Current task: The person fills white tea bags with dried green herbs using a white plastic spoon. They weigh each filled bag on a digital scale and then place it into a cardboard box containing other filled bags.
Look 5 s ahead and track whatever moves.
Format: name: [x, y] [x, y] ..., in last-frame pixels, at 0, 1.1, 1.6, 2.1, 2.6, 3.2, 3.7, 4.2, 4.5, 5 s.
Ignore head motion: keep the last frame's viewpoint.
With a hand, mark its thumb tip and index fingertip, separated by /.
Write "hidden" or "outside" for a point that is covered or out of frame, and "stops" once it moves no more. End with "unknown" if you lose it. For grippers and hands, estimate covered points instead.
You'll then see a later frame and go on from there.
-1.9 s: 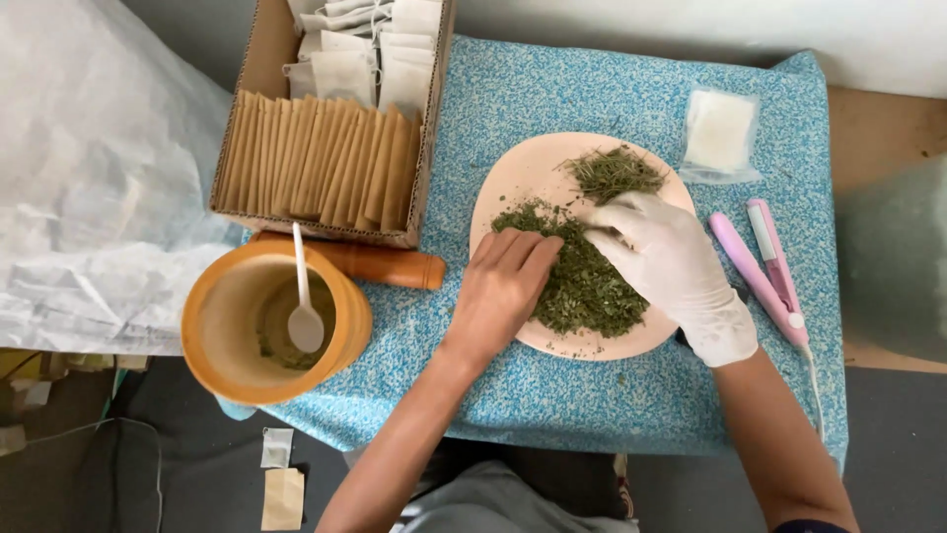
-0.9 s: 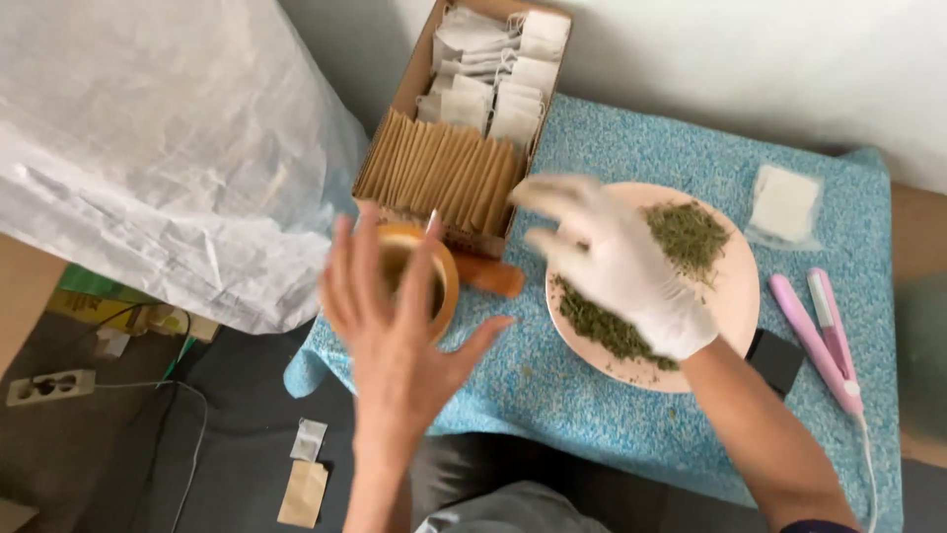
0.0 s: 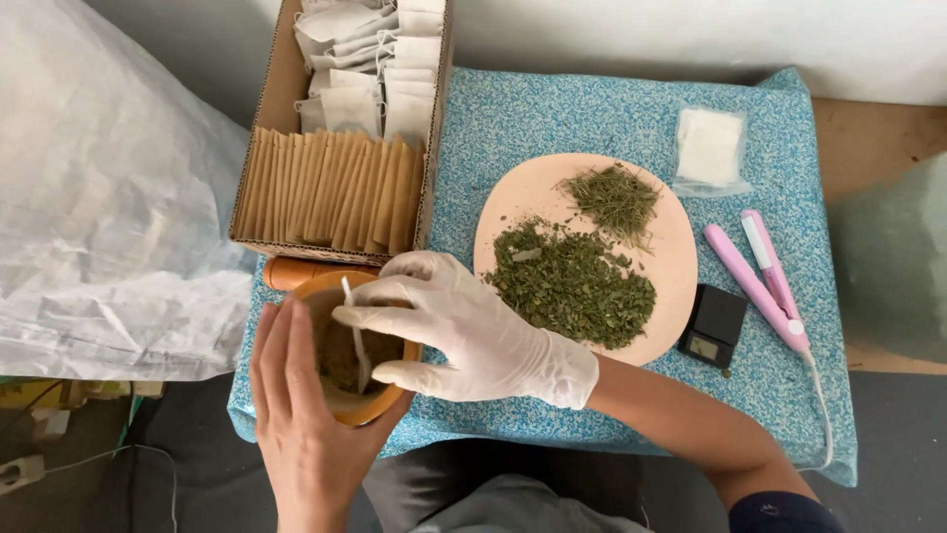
white plastic spoon: [357, 335] [609, 332] [592, 326] stops
white drawstring tea bag: hidden hidden hidden hidden hidden hidden hidden [749, 162] [717, 180] [611, 256]
clear plastic packet of empty tea bags: [710, 151] [710, 151] [709, 146] [715, 134] [717, 138] [720, 137] [719, 128] [712, 127] stops
left hand: [410, 375]/[300, 306] [619, 292]/[622, 269] [672, 199]/[683, 170] [699, 164]/[689, 173] [702, 163]/[706, 160] [705, 155]/[710, 154] [678, 183]/[696, 162] [687, 188]/[716, 142] [701, 180]/[716, 178] [593, 259]/[600, 253]
right hand: [375, 369]/[344, 316] [684, 342]/[714, 302] [705, 202]/[725, 188] [708, 193]/[719, 180] [693, 195]/[702, 191] [710, 184]/[711, 187] [727, 173]/[725, 175] [762, 170]/[760, 161] [751, 183]/[755, 187] [665, 239]/[661, 226]

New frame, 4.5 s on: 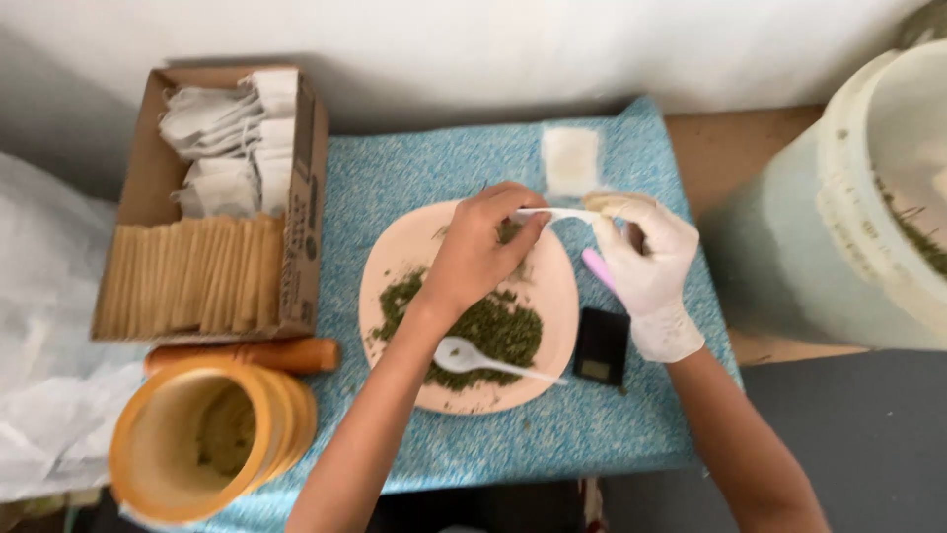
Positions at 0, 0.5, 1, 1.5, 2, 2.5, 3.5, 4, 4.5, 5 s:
white drawstring tea bag: [559, 213] [470, 299] [461, 307] [449, 306] [475, 311] [467, 292] [435, 306] [428, 300] [424, 302] [444, 303]
left hand: [542, 216]/[554, 212] [454, 305]/[460, 298] [431, 321]/[438, 313] [431, 318]/[440, 313] [436, 326]/[444, 319] [437, 322]/[441, 316] [441, 332]/[440, 340] [431, 328]/[436, 332] [441, 326]/[444, 323] [455, 338]/[448, 324]
right hand: [593, 211]/[594, 215] [517, 276]/[507, 265] [528, 278]/[508, 262] [496, 342]/[501, 266] [510, 283]/[509, 270] [461, 325]/[459, 318] [466, 322]/[464, 319] [471, 324]/[452, 323] [455, 334]/[433, 310] [475, 324]/[460, 309]

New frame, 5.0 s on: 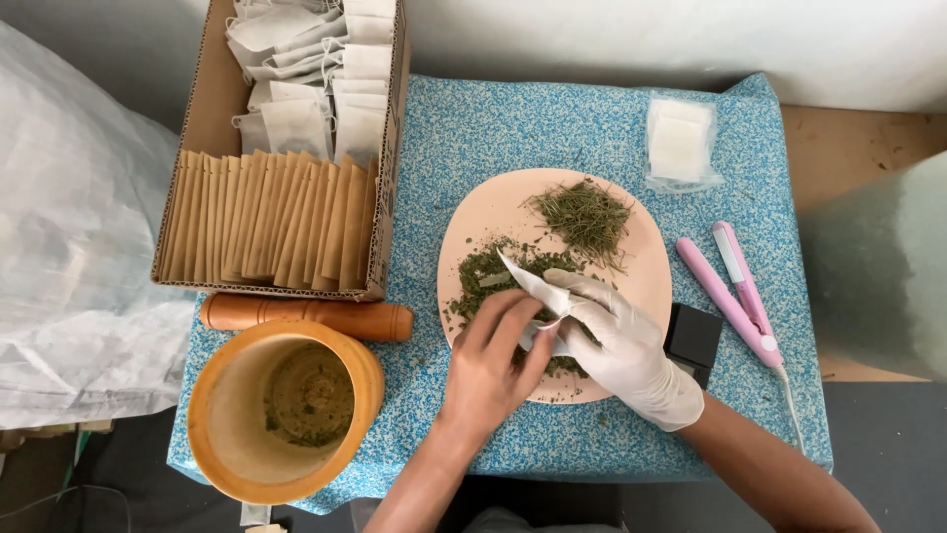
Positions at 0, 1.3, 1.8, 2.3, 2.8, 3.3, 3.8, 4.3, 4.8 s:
white drawstring tea bag: [536, 284] [518, 285] [542, 298] [537, 312] [530, 322] [519, 306] [528, 326] [499, 299] [535, 287]
left hand: [547, 324]/[542, 308] [520, 307]/[531, 287] [554, 335]/[556, 313] [531, 322]/[533, 290] [528, 312]/[543, 308] [538, 313]/[554, 306] [523, 311]/[533, 314] [546, 317]/[551, 319] [539, 328]/[553, 321]
right hand: [562, 310]/[552, 293] [556, 313]/[552, 304] [552, 332]/[548, 299] [571, 305]/[564, 271] [548, 305]/[537, 273] [529, 313]/[535, 282] [525, 314]/[529, 280] [533, 317]/[523, 283] [564, 284]/[571, 250]

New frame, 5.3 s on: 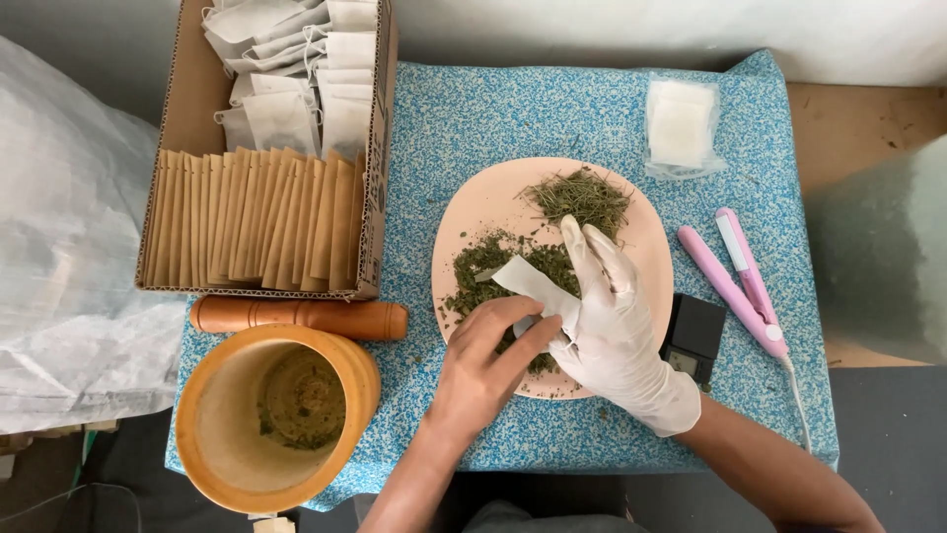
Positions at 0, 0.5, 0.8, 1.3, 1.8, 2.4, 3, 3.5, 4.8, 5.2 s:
white drawstring tea bag: [536, 292] [574, 306] [581, 295] [570, 292] [564, 305] [555, 307] [522, 293] [529, 295] [530, 309] [531, 321]
left hand: [532, 329]/[555, 326] [515, 301]/[526, 270] [538, 303]/[544, 286] [512, 291]/[524, 265] [542, 299]/[581, 284] [547, 309]/[562, 278] [522, 307]/[517, 262] [521, 303]/[527, 270] [532, 322]/[530, 284] [532, 338]/[533, 295]
right hand: [542, 309]/[571, 237] [586, 323]/[567, 242] [592, 315]/[551, 291] [579, 292]/[541, 270] [596, 333]/[537, 335] [602, 292]/[520, 307] [530, 307]/[508, 333] [536, 306]/[538, 345] [561, 322]/[558, 260] [565, 295]/[555, 274]

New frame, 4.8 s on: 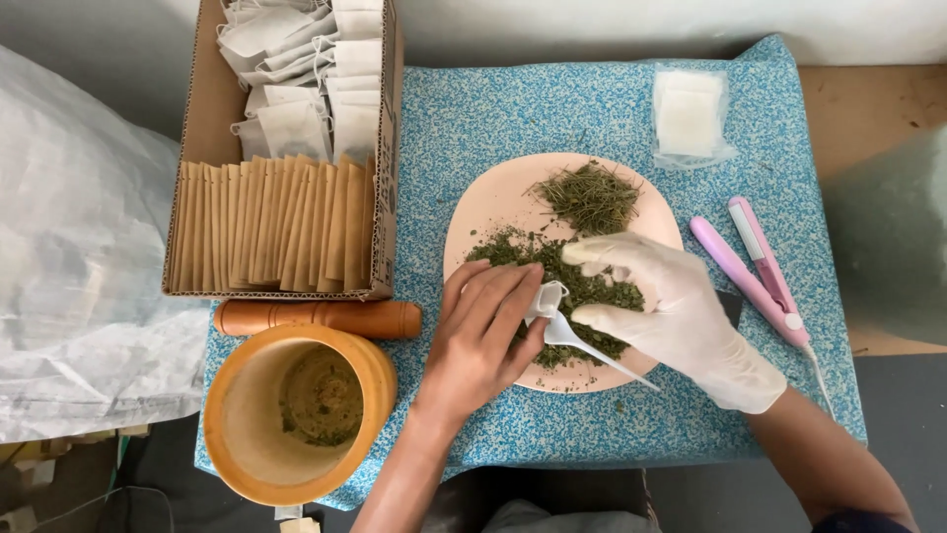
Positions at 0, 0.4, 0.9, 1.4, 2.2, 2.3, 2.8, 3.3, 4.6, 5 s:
white plastic spoon: [586, 348] [586, 348] [586, 348] [584, 346] [588, 276] [596, 255] [579, 270] [593, 264] [573, 266] [554, 277]
white drawstring tea bag: [545, 301] [546, 314] [543, 318] [527, 304] [516, 295] [515, 296] [515, 293] [514, 291] [520, 294] [528, 297]
left hand: [547, 314]/[544, 275] [548, 330]/[547, 287] [551, 337]/[550, 289] [535, 324]/[524, 275] [522, 313]/[509, 271] [524, 314]/[510, 272] [524, 311]/[507, 263] [523, 311]/[511, 260] [528, 315]/[513, 265] [534, 323]/[519, 270]
right hand: [576, 314]/[571, 251] [580, 287]/[569, 266] [575, 292]/[568, 261] [594, 351]/[602, 334] [607, 290]/[616, 279] [609, 272]/[617, 259] [585, 266]/[594, 264] [601, 258]/[607, 255] [591, 251]/[588, 249] [572, 258]/[600, 284]

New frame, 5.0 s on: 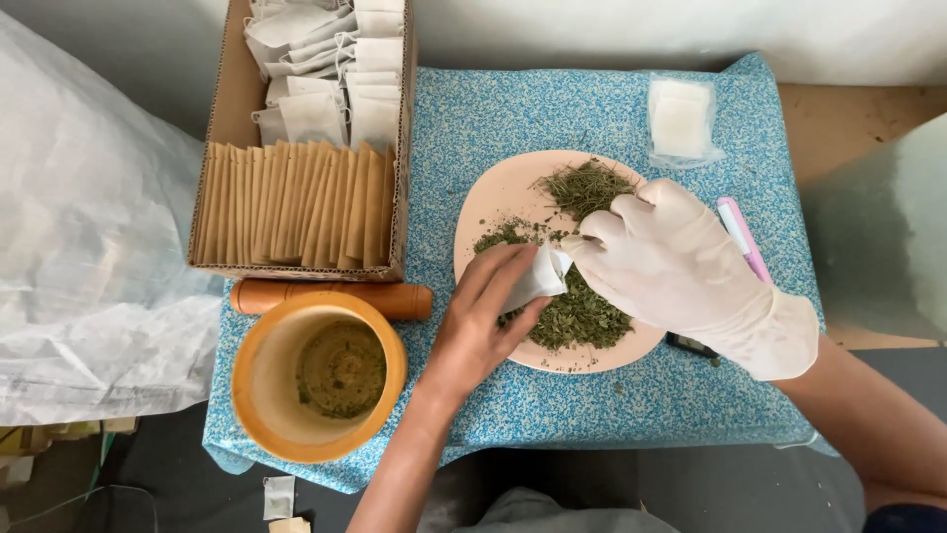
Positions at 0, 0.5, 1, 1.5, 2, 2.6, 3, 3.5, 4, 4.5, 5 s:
white plastic spoon: [565, 255] [552, 270] [636, 230] [614, 234] [582, 256] [583, 250] [587, 243] [589, 240] [607, 234] [595, 241] [598, 224]
white drawstring tea bag: [539, 277] [535, 283] [535, 270] [535, 268] [543, 280] [535, 272] [532, 269] [536, 276] [537, 272] [534, 276] [522, 262]
left hand: [543, 303]/[531, 251] [544, 305]/[531, 246] [536, 292]/[533, 243] [532, 293]/[526, 239] [544, 301]/[533, 253] [535, 291]/[524, 248] [534, 290]/[522, 246] [538, 297]/[531, 248] [540, 292]/[529, 242] [542, 292]/[528, 243] [524, 288]/[501, 237]
right hand: [582, 239]/[606, 264] [658, 221]/[634, 267] [654, 214]/[662, 204] [622, 227]/[621, 223] [590, 255]/[593, 247] [594, 244]/[600, 242] [599, 237]/[599, 235] [598, 233]/[601, 231] [620, 227]/[620, 220] [618, 237]/[618, 232] [606, 227]/[617, 224]

